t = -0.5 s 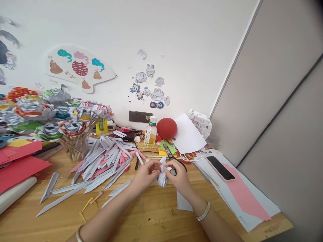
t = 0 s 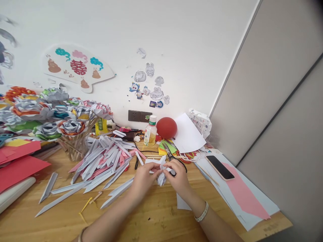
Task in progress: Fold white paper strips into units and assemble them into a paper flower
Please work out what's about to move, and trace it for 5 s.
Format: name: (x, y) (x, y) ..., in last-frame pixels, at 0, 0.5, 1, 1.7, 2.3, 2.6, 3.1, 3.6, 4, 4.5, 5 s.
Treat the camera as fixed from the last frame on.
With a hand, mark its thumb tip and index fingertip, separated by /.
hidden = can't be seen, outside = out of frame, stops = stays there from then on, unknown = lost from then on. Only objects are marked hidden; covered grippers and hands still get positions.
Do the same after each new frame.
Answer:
white folded paper flower: (162, 174) (162, 171) (162, 171) (163, 180) (161, 182) (161, 184) (160, 185) (159, 185) (157, 187) (156, 185) (155, 183)
left hand: (161, 170)/(162, 169) (160, 168)/(160, 166) (161, 169)/(162, 168) (165, 174)/(160, 175) (160, 175)/(158, 178) (161, 177)/(158, 178) (159, 178)/(158, 179) (161, 177)/(159, 178) (163, 173)/(159, 176) (163, 171)/(156, 174) (159, 168)/(154, 172)
right hand: (166, 170)/(163, 168) (166, 169)/(166, 167) (167, 170)/(163, 168) (165, 174)/(165, 173) (163, 176)/(165, 176) (164, 176)/(164, 177) (162, 178)/(163, 178) (163, 178)/(163, 179) (161, 180)/(159, 180) (160, 178)/(158, 180) (161, 178)/(154, 178)

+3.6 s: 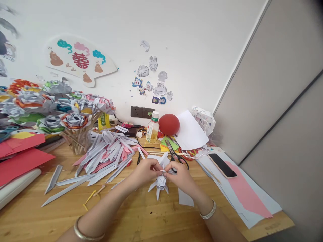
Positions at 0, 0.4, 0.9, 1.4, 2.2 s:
white folded paper flower: (161, 180) (159, 182) (159, 180) (158, 178) (162, 170)
left hand: (163, 173)/(161, 174) (165, 168)/(161, 171) (165, 167)/(159, 169) (162, 164)/(156, 167) (160, 157)/(159, 159)
right hand: (165, 173)/(165, 174) (163, 176)/(161, 175) (162, 174)/(160, 176) (163, 174)/(156, 173) (167, 164)/(165, 161)

